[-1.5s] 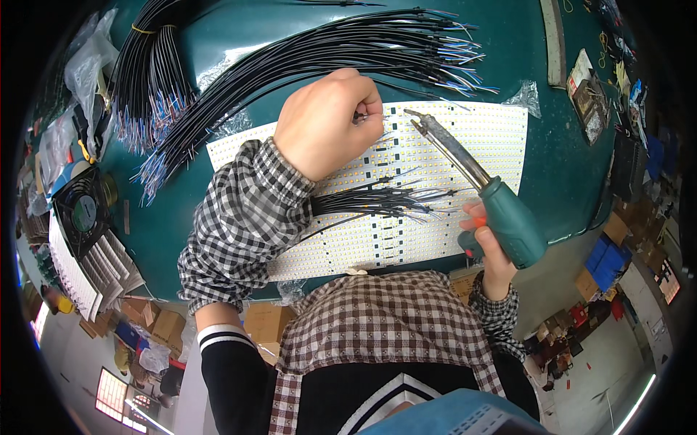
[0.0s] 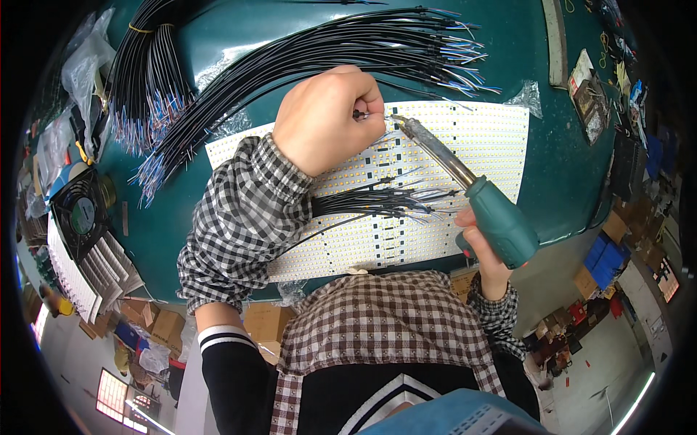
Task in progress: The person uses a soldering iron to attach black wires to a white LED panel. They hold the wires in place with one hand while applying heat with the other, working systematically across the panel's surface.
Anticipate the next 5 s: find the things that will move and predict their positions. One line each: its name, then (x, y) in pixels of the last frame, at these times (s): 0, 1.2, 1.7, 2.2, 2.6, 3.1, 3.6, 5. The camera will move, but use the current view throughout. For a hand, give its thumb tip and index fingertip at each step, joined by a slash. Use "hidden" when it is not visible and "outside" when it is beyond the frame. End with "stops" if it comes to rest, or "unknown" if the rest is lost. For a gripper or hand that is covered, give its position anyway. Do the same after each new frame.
green-handled soldering iron: (481, 194) (520, 204) (534, 222) (524, 226) (517, 222) (513, 219) (498, 218) (476, 210)
black wire: (360, 115) hidden hidden (284, 147) stops
black wire: hidden hidden hidden hidden (385, 164) (376, 142) (361, 145) (364, 149)
left hand: (370, 117)/(367, 109) (353, 112)/(356, 94) (364, 111)/(359, 99) (383, 184)/(376, 177) (375, 163)/(372, 155) (362, 150)/(358, 146) (371, 147)/(366, 143) (369, 145)/(366, 143)
right hand: (453, 230)/(477, 189) (501, 237)/(494, 218) (518, 253)/(512, 227) (506, 257)/(504, 229) (501, 255)/(498, 226) (497, 254)/(493, 227) (481, 255)/(479, 222) (446, 246)/(472, 207)

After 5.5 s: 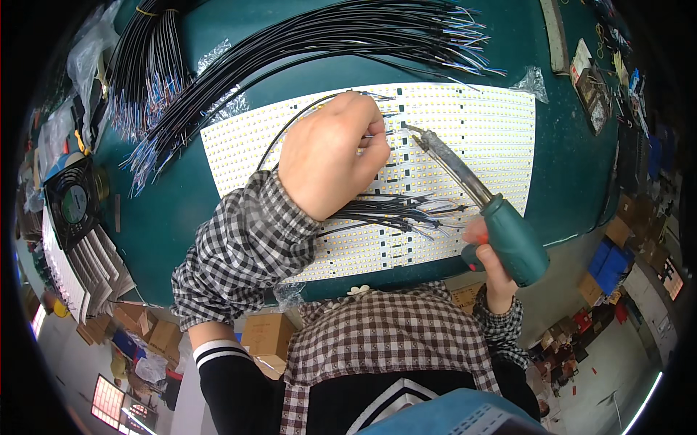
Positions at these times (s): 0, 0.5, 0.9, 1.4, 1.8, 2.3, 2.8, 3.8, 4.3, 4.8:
green-handled soldering iron: (495, 207) (503, 208) (497, 209) (488, 208) (485, 206) (497, 209) (490, 202) (519, 210) (507, 212) (495, 210)
black wire: (367, 137) (362, 132) (371, 132) (370, 133) (368, 132) (365, 132) (281, 150) stops
right hand: (474, 246)/(482, 214) (489, 247)/(482, 221) (481, 248)/(479, 230) (458, 249)/(484, 207) (458, 248)/(483, 205) (480, 249)/(476, 229) (470, 244)/(489, 218) (501, 252)/(495, 225) (490, 252)/(485, 222) (477, 249)/(480, 227)

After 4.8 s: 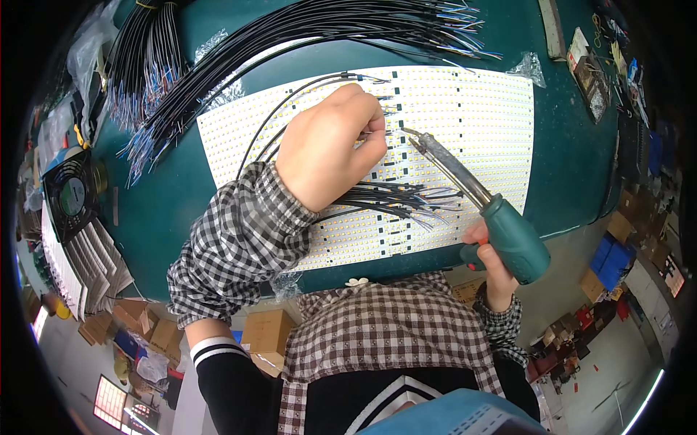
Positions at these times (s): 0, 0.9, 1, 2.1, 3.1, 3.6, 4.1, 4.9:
green-handled soldering iron: (494, 207) (489, 205) (492, 205) (500, 205) (485, 205) (495, 207) (514, 212) (517, 210)
black wire: (366, 133) (367, 133) (367, 133) (361, 134) (363, 134) (363, 134) (276, 169) (276, 169)
left hand: (372, 132)/(370, 125) (374, 133)/(371, 126) (374, 133)/(370, 125) (377, 134)/(371, 129) (377, 133)/(374, 126) (375, 134)/(374, 126) (384, 210)/(387, 201) (379, 161)/(377, 156)
right hand: (476, 246)/(479, 223) (463, 244)/(480, 209) (467, 244)/(479, 213) (484, 243)/(482, 214) (458, 246)/(483, 204) (465, 249)/(488, 208) (494, 251)/(487, 230) (498, 251)/(492, 229)

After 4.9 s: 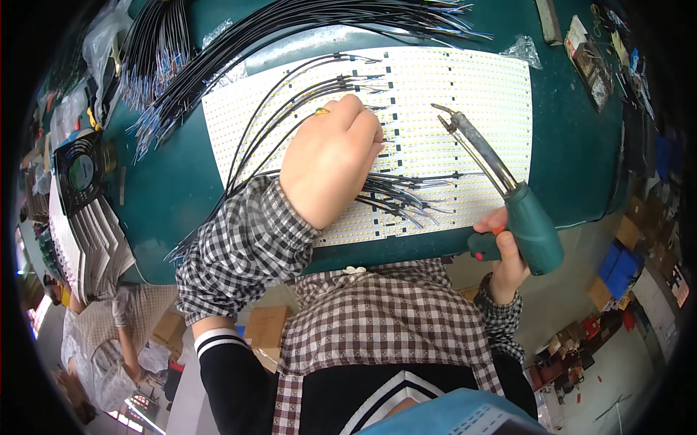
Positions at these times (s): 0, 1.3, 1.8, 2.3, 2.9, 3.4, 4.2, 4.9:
green-handled soldering iron: (517, 195) (496, 201) (486, 203) (482, 201) (489, 203) (499, 197) (499, 200) (492, 202)
black wire: (383, 141) (362, 129) (362, 129) (363, 129) (362, 129) (366, 123) (358, 126) (356, 131)
left hand: (374, 143)/(371, 137) (370, 129)/(366, 124) (368, 130)/(367, 124) (369, 130)/(366, 126) (369, 129)/(366, 125) (371, 126)/(369, 118) (374, 127)/(370, 119) (372, 128)/(369, 124)
right hand: (498, 237)/(492, 217) (481, 237)/(480, 208) (458, 243)/(481, 200) (456, 242)/(479, 199) (457, 245)/(482, 203) (483, 233)/(484, 202) (484, 234)/(483, 204) (469, 240)/(483, 204)

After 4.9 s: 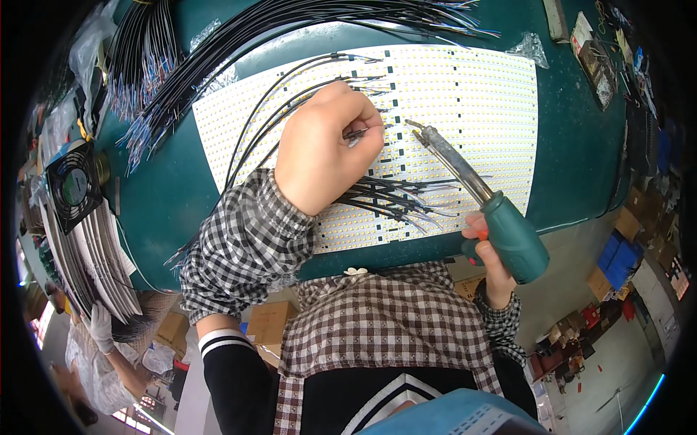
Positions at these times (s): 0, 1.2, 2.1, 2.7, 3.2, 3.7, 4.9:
green-handled soldering iron: (494, 204) (486, 203) (492, 203) (511, 204) (513, 205) (511, 204) (494, 213)
black wire: (355, 134) (362, 131) (363, 131) (378, 123) (378, 123) hidden hidden
black wire: hidden hidden hidden hidden (372, 152) (383, 141) (360, 143)
left hand: (372, 130)/(369, 126) (374, 130)/(369, 127) (373, 129)/(368, 126) (382, 179)/(391, 161) (356, 155)/(361, 147) (373, 146)/(370, 140) (368, 143)/(368, 139)
right hand: (471, 243)/(485, 205) (454, 247)/(481, 203) (459, 248)/(486, 201) (492, 244)/(485, 225) (496, 243)/(489, 223) (493, 244)/(488, 225) (464, 252)/(487, 210)

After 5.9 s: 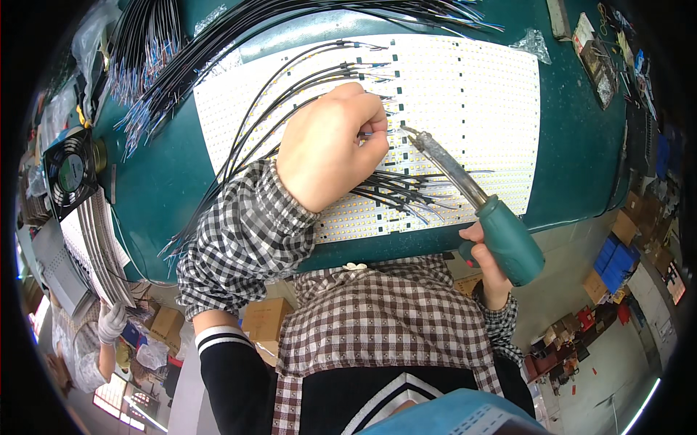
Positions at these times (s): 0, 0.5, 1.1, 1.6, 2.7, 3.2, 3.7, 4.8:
green-handled soldering iron: (489, 208) (496, 205) (491, 205) (485, 205) (506, 209) (522, 197) (523, 197) (507, 206)
black wire: (366, 135) (356, 130) (373, 133) (371, 133) hidden (279, 130) stops
left hand: (370, 133)/(371, 129) (377, 131)/(374, 125) (378, 129)/(374, 125) (378, 130)/(373, 126) (378, 143)/(379, 133) (376, 175)/(382, 164) (345, 143)/(338, 132) (371, 135)/(367, 129)
right hand: (457, 247)/(483, 204) (466, 243)/(490, 199) (463, 244)/(486, 201) (457, 246)/(482, 203) (484, 245)/(486, 221) (504, 235)/(497, 212) (504, 235)/(498, 208) (489, 244)/(487, 207)

